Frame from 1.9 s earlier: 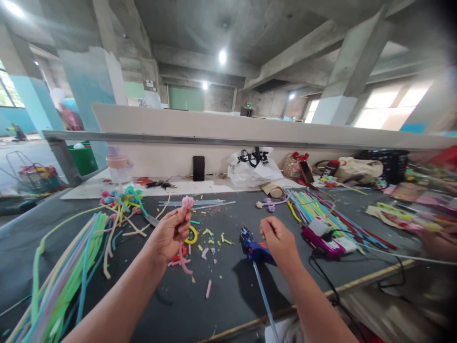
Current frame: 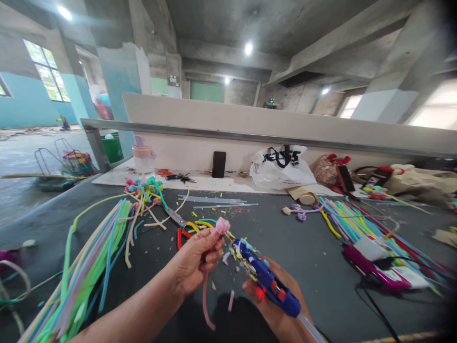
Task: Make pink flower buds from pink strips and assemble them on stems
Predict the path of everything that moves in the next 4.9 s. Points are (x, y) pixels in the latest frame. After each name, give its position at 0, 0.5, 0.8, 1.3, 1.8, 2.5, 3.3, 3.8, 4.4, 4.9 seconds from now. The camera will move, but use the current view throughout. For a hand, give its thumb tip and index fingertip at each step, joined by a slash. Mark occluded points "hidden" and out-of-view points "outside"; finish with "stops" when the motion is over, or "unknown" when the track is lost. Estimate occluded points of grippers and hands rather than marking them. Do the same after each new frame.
pink pipe-cleaner flower bud on stem: (222, 227) (224, 227) (223, 228) (220, 226) (210, 219) (225, 234) (238, 260) (238, 264) stops
blue hot glue gun: (264, 278) (262, 278) (261, 278) (276, 250) (281, 255) (288, 261) stops
short pink pipe-cleaner piece: (231, 301) (231, 301) (231, 301) (231, 301) (231, 301) (234, 281) hidden hidden hidden hidden
left hand: (220, 231)/(223, 235) (222, 232)/(222, 238) (222, 233)/(221, 239) (217, 231)/(218, 235) (210, 224)/(210, 228) (221, 236)/(225, 243) (238, 258)/(227, 270) (242, 264)/(226, 273) (236, 273)/(226, 285) (234, 274)/(223, 287)

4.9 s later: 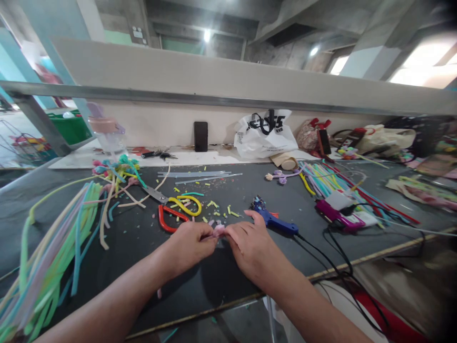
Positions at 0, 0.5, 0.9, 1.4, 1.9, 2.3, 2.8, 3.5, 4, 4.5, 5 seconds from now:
pink pipe-cleaner flower bud on stem: (219, 231) (220, 232) (223, 224) (227, 229) (227, 231) (226, 229) (226, 226) (242, 215) (237, 215) (233, 217) (230, 218)
left hand: (216, 238)/(206, 251) (217, 239)/(206, 254) (224, 228)/(217, 243) (228, 236)/(217, 252) (228, 239)/(221, 253) (229, 233)/(220, 250) (229, 233)/(225, 244) (239, 214)/(232, 232) (233, 215)/(231, 227) (234, 221)/(231, 232) (230, 228)/(227, 237)
right hand: (232, 235)/(225, 239) (234, 237)/(226, 241) (235, 229)/(232, 210) (227, 232)/(223, 225) (227, 230)/(225, 229) (229, 231)/(223, 226) (233, 229)/(227, 213) (248, 222)/(244, 205) (243, 218)/(244, 215) (240, 221)/(237, 219) (239, 223)/(236, 221)

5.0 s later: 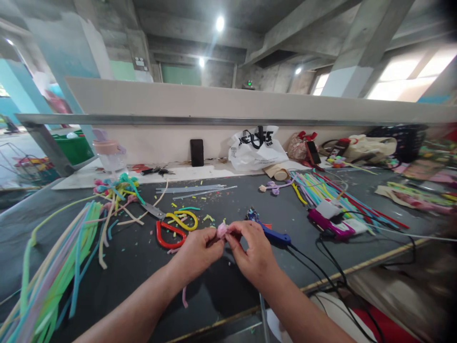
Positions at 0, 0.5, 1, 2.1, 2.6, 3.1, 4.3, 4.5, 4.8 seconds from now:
pink pipe-cleaner flower bud on stem: (222, 231) (222, 230) (221, 233) (207, 218) (209, 217) (209, 217) (207, 217) (207, 217) (211, 219)
blue hot glue gun: (266, 233) (266, 233) (266, 233) (258, 217) (235, 252) (233, 251) (256, 229) stops
short pink pipe-cleaner piece: hidden hidden (225, 234) (245, 244) stops
left hand: (222, 240)/(220, 250) (224, 229)/(224, 245) (225, 229)/(221, 249) (208, 216)/(215, 226) (207, 218)/(213, 225) (209, 217)/(212, 226) (204, 218)/(212, 225) (204, 218)/(213, 225) (206, 220)/(216, 227)
right hand: (229, 235)/(227, 233) (232, 234)/(227, 234) (234, 235)/(227, 236) (261, 229)/(259, 220) (239, 255)/(239, 254) (239, 252)/(241, 254) (283, 237)/(265, 223) (272, 234)/(256, 222) (247, 244)/(246, 247)

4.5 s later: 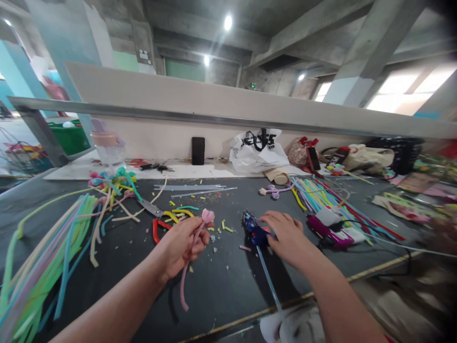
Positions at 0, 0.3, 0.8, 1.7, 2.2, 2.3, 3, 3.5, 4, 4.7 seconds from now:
pink pipe-cleaner flower bud on stem: (208, 218) (211, 220) (220, 230) (224, 239) (223, 241) (224, 240) (224, 239) (226, 243) (227, 246) (223, 232)
short pink pipe-cleaner piece: (245, 249) (244, 249) (229, 242) hidden hidden hidden hidden hidden hidden hidden
left hand: (204, 219)/(214, 227) (206, 221)/(217, 229) (216, 229)/(222, 243) (226, 233)/(221, 256) (226, 238)/(221, 260) (227, 241)/(221, 259) (228, 239)/(223, 257) (226, 238)/(222, 266) (225, 241)/(221, 270) (220, 233)/(225, 247)
right hand: (272, 239)/(256, 226) (246, 248)/(245, 251) (236, 242)/(232, 246) (234, 243)/(225, 245) (233, 246)/(223, 245) (233, 246)/(222, 244) (237, 242)/(233, 243) (236, 242)/(232, 248) (235, 244)/(230, 250) (223, 240)/(216, 227)

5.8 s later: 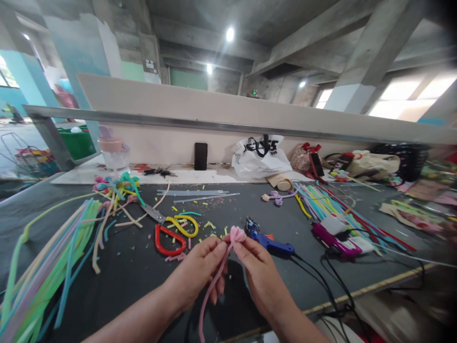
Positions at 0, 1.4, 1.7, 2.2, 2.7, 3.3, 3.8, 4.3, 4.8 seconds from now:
pink pipe-cleaner flower bud on stem: (236, 236) (228, 245) (228, 244) (229, 244) (229, 247) (227, 251) (232, 249) (227, 251) (231, 254)
left hand: (230, 244)/(226, 260) (224, 247)/(223, 236) (227, 245)/(227, 242) (221, 247)/(224, 247) (224, 249)/(224, 255) (223, 252)/(221, 262) (224, 256)/(228, 235) (229, 261)/(232, 246) (228, 264)/(231, 240)
right hand: (234, 243)/(227, 235) (227, 254)/(220, 258) (222, 255)/(218, 256) (227, 251)/(227, 266) (230, 255)/(230, 268) (228, 260)/(230, 275) (230, 257)/(230, 277) (237, 254)/(225, 273) (232, 259)/(226, 261)

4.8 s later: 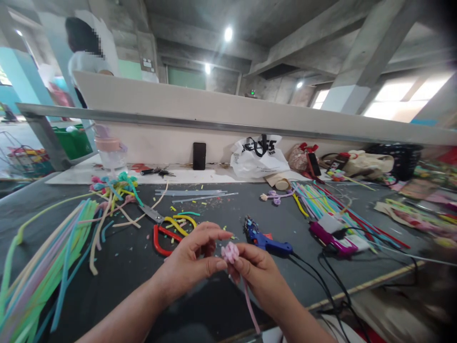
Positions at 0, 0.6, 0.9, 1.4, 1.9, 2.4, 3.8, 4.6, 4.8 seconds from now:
left hand: (227, 264)/(231, 239) (227, 261)/(231, 237) (226, 257)/(231, 245) (222, 252)/(224, 244) (222, 252)/(222, 250) (225, 254)/(222, 255) (222, 262)/(228, 272) (218, 256)/(228, 257) (217, 258)/(229, 260)
right hand: (232, 259)/(225, 261) (234, 251)/(225, 265) (234, 249)/(224, 270) (229, 249)/(224, 261) (227, 250)/(223, 263) (226, 252)/(223, 263) (227, 253)/(228, 269) (231, 255)/(227, 268) (230, 256)/(228, 270)

